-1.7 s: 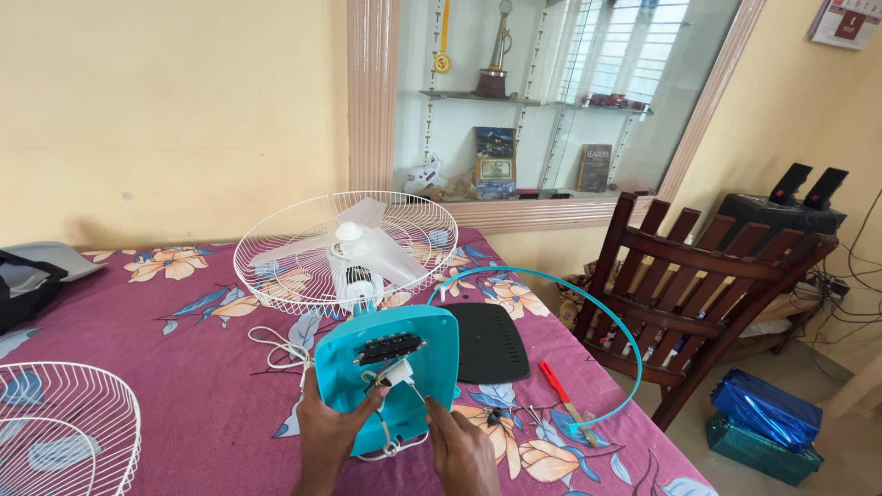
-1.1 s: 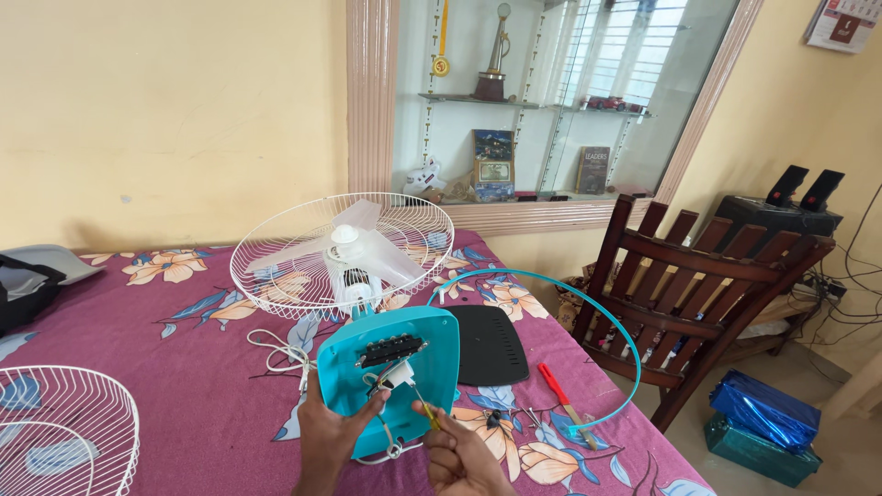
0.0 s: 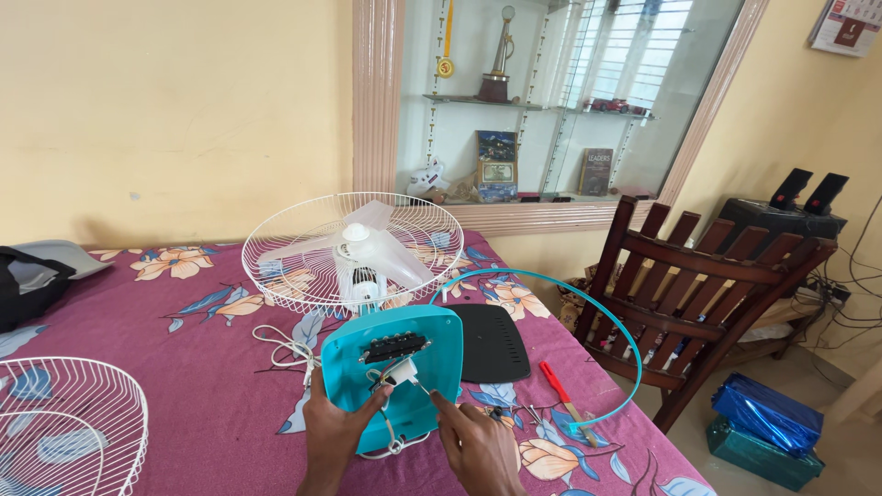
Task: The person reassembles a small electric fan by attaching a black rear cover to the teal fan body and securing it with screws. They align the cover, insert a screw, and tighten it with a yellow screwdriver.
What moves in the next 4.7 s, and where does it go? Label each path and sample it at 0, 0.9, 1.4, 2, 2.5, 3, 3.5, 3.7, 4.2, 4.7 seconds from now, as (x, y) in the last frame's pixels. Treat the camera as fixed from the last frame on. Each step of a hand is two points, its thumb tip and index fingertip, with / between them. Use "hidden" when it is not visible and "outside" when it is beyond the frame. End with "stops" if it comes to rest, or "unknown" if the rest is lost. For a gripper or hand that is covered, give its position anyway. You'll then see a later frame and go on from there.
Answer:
yellow screwdriver: (433, 398) (427, 398) (434, 414) (460, 438) (499, 402) (456, 401) (455, 414) (459, 430) stops
left hand: (390, 389)/(349, 364) (390, 388)/(348, 360) (389, 392)/(350, 363) (384, 393)/(344, 357) (326, 393)/(331, 380) (293, 383)/(324, 385) (294, 383)/(314, 385) (289, 384)/(299, 390) (398, 416)/(393, 419) (502, 401)/(486, 370)
right hand: (441, 420)/(435, 393) (432, 422)/(430, 392) (445, 403)/(426, 403) (462, 424)/(446, 425) (491, 410)/(493, 395) (450, 405)/(455, 390) (445, 421)/(451, 392) (470, 422)/(471, 396) (473, 419)/(470, 412) (522, 394)/(522, 379)

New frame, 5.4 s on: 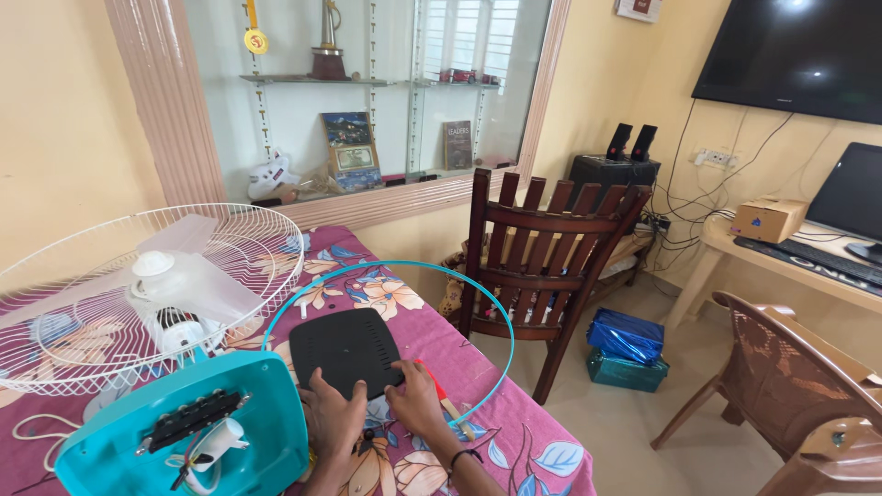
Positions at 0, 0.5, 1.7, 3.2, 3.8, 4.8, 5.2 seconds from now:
teal and white table fan: (193, 371) (193, 371) (193, 371) (173, 329) (171, 336) stops
black plastic cover: (346, 353) (344, 362) (392, 381) (238, 446) (198, 457) (178, 460) (173, 461)
left hand: (362, 386)/(310, 372) (339, 389)/(310, 376) (309, 470)/(304, 438) (111, 468)/(145, 450) outside/(130, 455) outside/(126, 466) (106, 493)/(133, 475)
right hand: (388, 389)/(396, 362) (385, 384)/(400, 367) (434, 407)/(434, 396) (319, 446)/(323, 426) (284, 444)/(283, 420) (264, 450)/(294, 441) (260, 445)/(279, 441)

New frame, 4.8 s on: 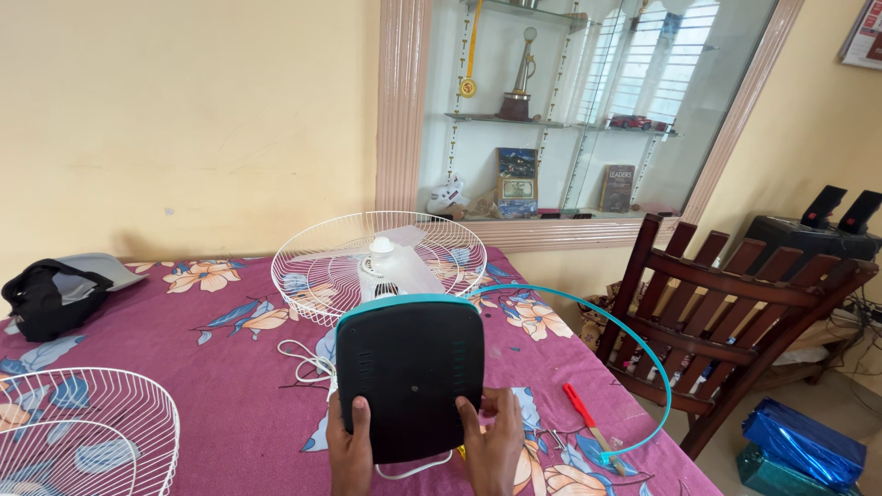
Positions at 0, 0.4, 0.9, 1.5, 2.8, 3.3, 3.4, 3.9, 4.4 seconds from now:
teal and white table fan: (395, 299) (394, 300) (389, 303) (389, 306) (394, 323) stops
black plastic cover: (411, 383) (407, 383) (398, 386) (395, 388) (404, 394) stops
left hand: (357, 393)/(363, 381) (357, 394)/(363, 390) (345, 392)/(354, 394) (341, 396)/(351, 399) (353, 402)/(354, 393) (355, 404)/(357, 398) (358, 403)/(355, 394) (393, 418)/(365, 395) (375, 414)/(330, 389)
right hand: (459, 399)/(480, 400) (459, 393)/(470, 396) (464, 395)/(466, 389) (468, 375)/(471, 370) (446, 394)/(448, 363) (441, 442)/(441, 400) (441, 441)/(441, 399) (439, 440)/(444, 391) (433, 450)/(450, 393)

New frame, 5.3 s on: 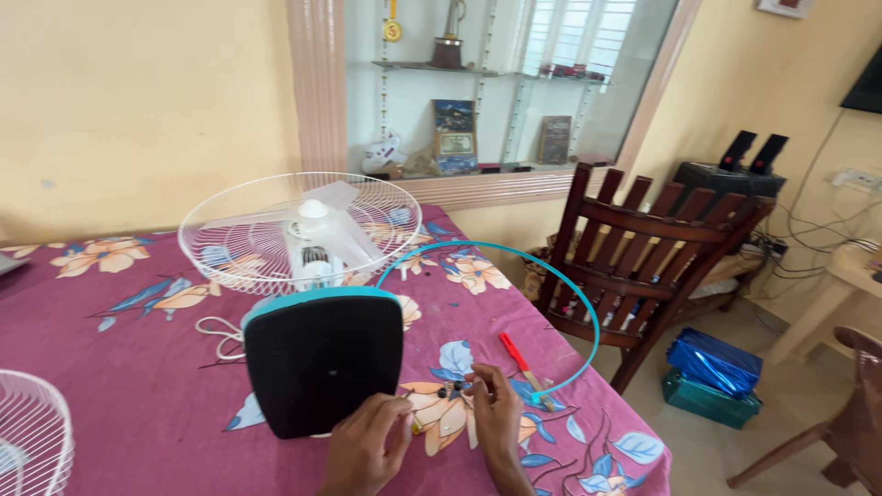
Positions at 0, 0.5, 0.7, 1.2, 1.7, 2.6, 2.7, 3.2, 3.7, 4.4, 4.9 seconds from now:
small black rubber foot: hidden hidden hidden hidden (448, 378) (439, 379) (441, 378) (345, 385) (326, 371) (319, 365) (327, 360)
small metal screw: hidden hidden hidden hidden hidden (449, 378) (453, 377) (407, 387) (342, 367) (370, 358) (380, 355)
left hand: (409, 414)/(404, 406) (445, 387)/(454, 365) (440, 394)/(447, 380) (435, 391)/(446, 364) (447, 385)/(448, 359) (448, 387)/(442, 350) (446, 386)/(437, 348) (347, 392)/(338, 375) (330, 383)/(323, 357) (324, 367)/(307, 358) (335, 369)/(315, 355)
right hand: (478, 381)/(475, 367) (490, 386)/(489, 371) (483, 386)/(482, 365) (473, 386)/(470, 370) (463, 379)/(461, 366) (455, 376)/(446, 369) (463, 373)/(454, 366) (417, 380)/(411, 377) (353, 367)/(348, 361) (376, 365)/(373, 357) (385, 361)/(381, 355)

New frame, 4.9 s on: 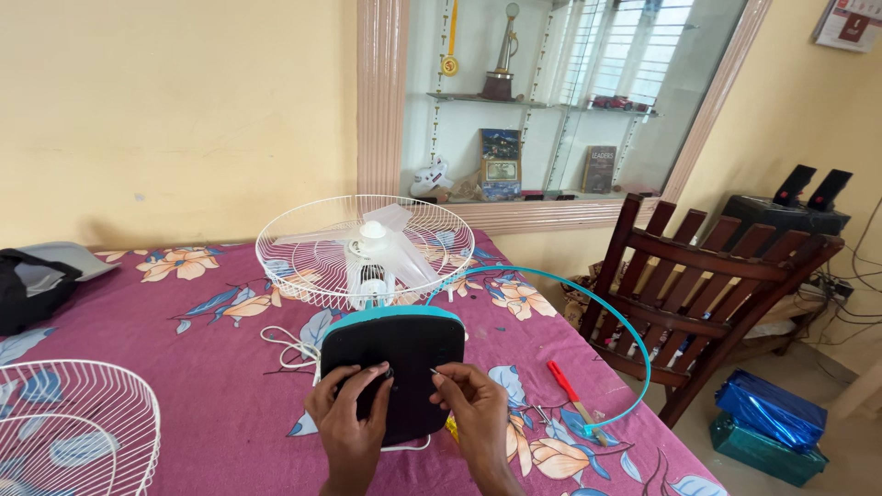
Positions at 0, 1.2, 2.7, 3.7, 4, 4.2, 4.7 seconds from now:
small black rubber foot: (387, 372) (386, 377) (393, 376) (430, 375) (429, 379) (423, 382) (418, 388)
small metal screw: (434, 371) (389, 377) (396, 376) hidden hidden hidden hidden
left hand: (394, 382)/(378, 367) (384, 385)/(368, 382) (387, 386)/(372, 403) (413, 379)/(419, 365) (417, 381)/(421, 380) (415, 383)/(418, 386) (408, 385)/(412, 390)
right hand: (439, 377)/(435, 371) (393, 383)/(396, 375) (400, 381)/(394, 369) (439, 377)/(429, 375) (437, 378)/(427, 378) (435, 382)/(428, 374) (426, 387)/(421, 384)

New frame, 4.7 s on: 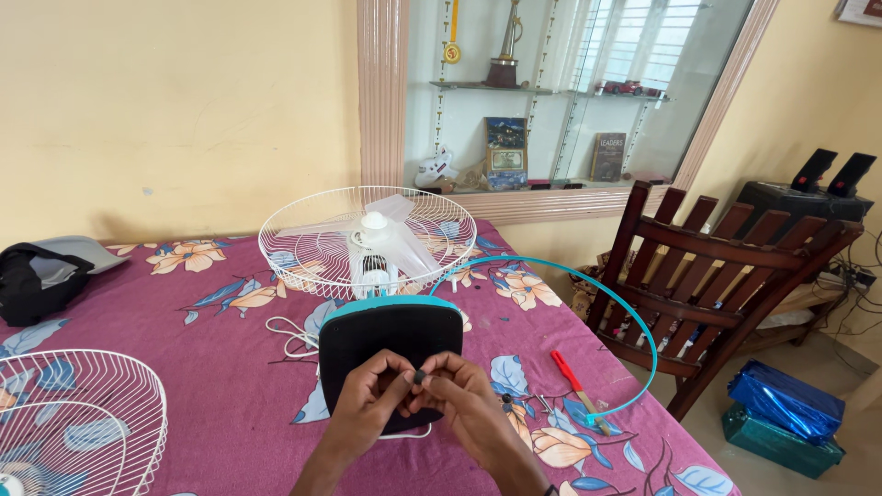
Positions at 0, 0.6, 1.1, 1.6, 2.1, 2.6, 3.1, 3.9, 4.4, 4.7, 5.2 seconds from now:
black plastic cover: (393, 346) (393, 346) (393, 346) (393, 346) (393, 346) (369, 365) (402, 356) (409, 357) (412, 360) (413, 360) (371, 369)
small black rubber foot: (419, 376) (412, 369) (408, 379) (414, 367) (437, 357) (375, 346) (338, 335) (339, 327) (341, 327) (341, 327) (336, 332)
left hand: (410, 374)/(414, 379) (401, 367)/(404, 371) (401, 374)/(401, 380) (389, 367)/(386, 363) (356, 340)/(307, 293) (360, 342)/(339, 296) (345, 344)/(341, 298) (352, 348)/(345, 301) (349, 339)/(349, 300) (348, 339)/(347, 298) (355, 339)/(325, 295)
right hand: (426, 376)/(422, 373) (425, 365)/(413, 344) (415, 383)/(404, 376) (417, 372)/(412, 368) (439, 361)/(433, 356) (378, 354)/(378, 346) (338, 340)/(342, 324) (339, 332)/(361, 333) (342, 328)/(347, 338) (343, 331)/(345, 335) (395, 358)/(398, 349)

